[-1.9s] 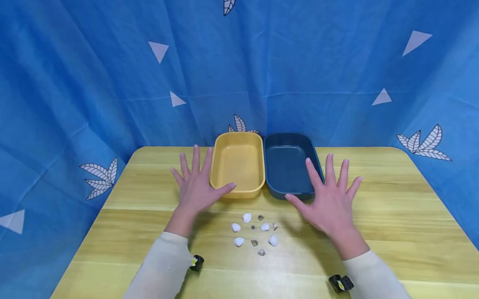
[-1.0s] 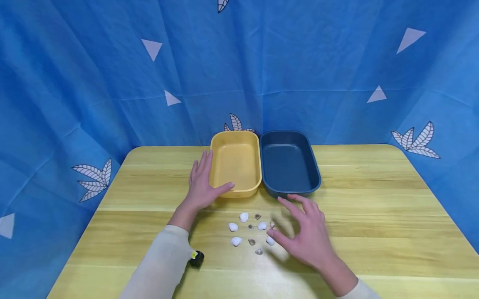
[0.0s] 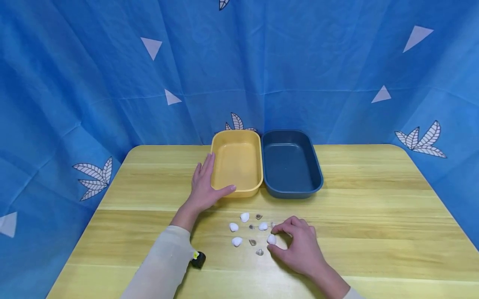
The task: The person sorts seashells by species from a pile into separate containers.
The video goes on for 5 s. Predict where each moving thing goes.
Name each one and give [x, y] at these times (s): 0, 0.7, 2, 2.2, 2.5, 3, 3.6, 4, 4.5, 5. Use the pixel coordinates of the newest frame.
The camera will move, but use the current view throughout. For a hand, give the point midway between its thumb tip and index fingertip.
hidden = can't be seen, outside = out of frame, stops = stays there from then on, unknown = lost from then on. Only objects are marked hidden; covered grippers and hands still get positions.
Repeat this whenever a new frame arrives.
white seashell: [272, 239] [273, 238] [266, 204] [262, 192] [256, 171] [246, 151] [246, 150] [247, 150] [247, 165] [247, 165]
right hand: [271, 239] [273, 239] [266, 205] [262, 192] [257, 171] [248, 152] [248, 151] stops

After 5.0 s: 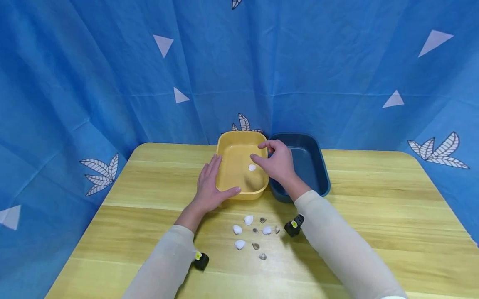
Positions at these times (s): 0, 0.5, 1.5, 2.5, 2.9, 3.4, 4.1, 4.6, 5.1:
white seashell: [267, 230] [267, 230] [267, 230] [267, 230] [267, 230] [266, 231] [262, 222] [257, 208] [251, 186]
right hand: [257, 152] [259, 166] [269, 213] [269, 228] [269, 230] [268, 231] [264, 223] [259, 208] [253, 187]

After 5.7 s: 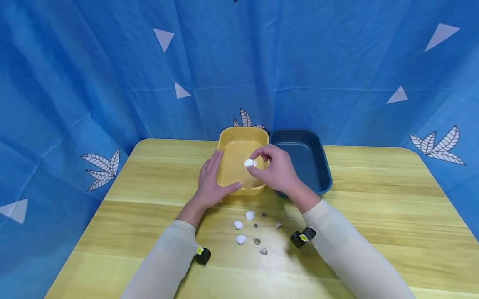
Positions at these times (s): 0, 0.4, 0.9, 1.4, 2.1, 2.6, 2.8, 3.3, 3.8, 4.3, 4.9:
white seashell: [249, 163] [245, 153] [241, 148] [240, 148] [245, 165] stops
right hand: [251, 164] [248, 155] [244, 149] [244, 149] [243, 151] [244, 149] [246, 150] [248, 160] [248, 180] [248, 203] [252, 216]

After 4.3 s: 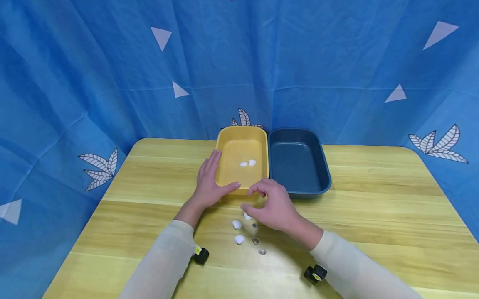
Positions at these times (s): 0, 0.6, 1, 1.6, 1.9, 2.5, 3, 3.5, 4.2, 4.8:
white seashell: [248, 217] [248, 217] [248, 215] [249, 214] [249, 215] [248, 205] [248, 181] [246, 159] [237, 146] [235, 145]
right hand: [246, 201] [251, 215] [250, 216] [250, 215] [250, 216] [250, 206] [250, 182] [248, 161] [239, 148] [236, 146]

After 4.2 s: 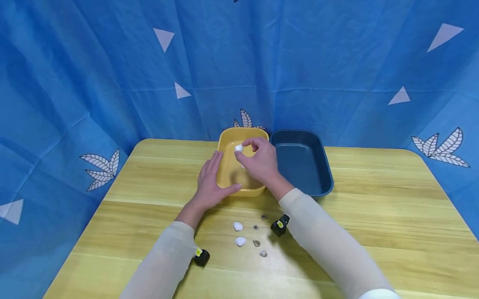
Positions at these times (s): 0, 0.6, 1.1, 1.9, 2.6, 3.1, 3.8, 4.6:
white seashell: [239, 148] [237, 147] [236, 149] [237, 164] stops
right hand: [241, 150] [238, 147] [238, 150] [238, 149] [237, 163] [232, 183] [235, 204] [234, 217]

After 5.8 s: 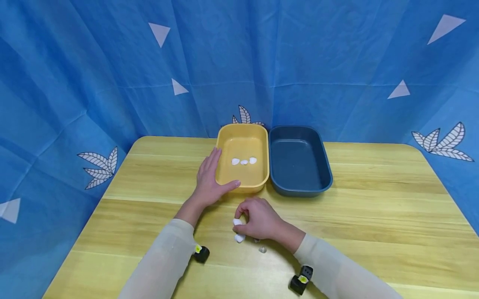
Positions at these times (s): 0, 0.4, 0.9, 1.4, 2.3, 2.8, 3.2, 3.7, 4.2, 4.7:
white seashell: [237, 222] [236, 219] [233, 210] [235, 183] [243, 141] [245, 134] [245, 132] [246, 135] [246, 154] [246, 154]
right hand: [237, 223] [237, 221] [235, 211] [236, 185] [245, 144] [246, 137] stops

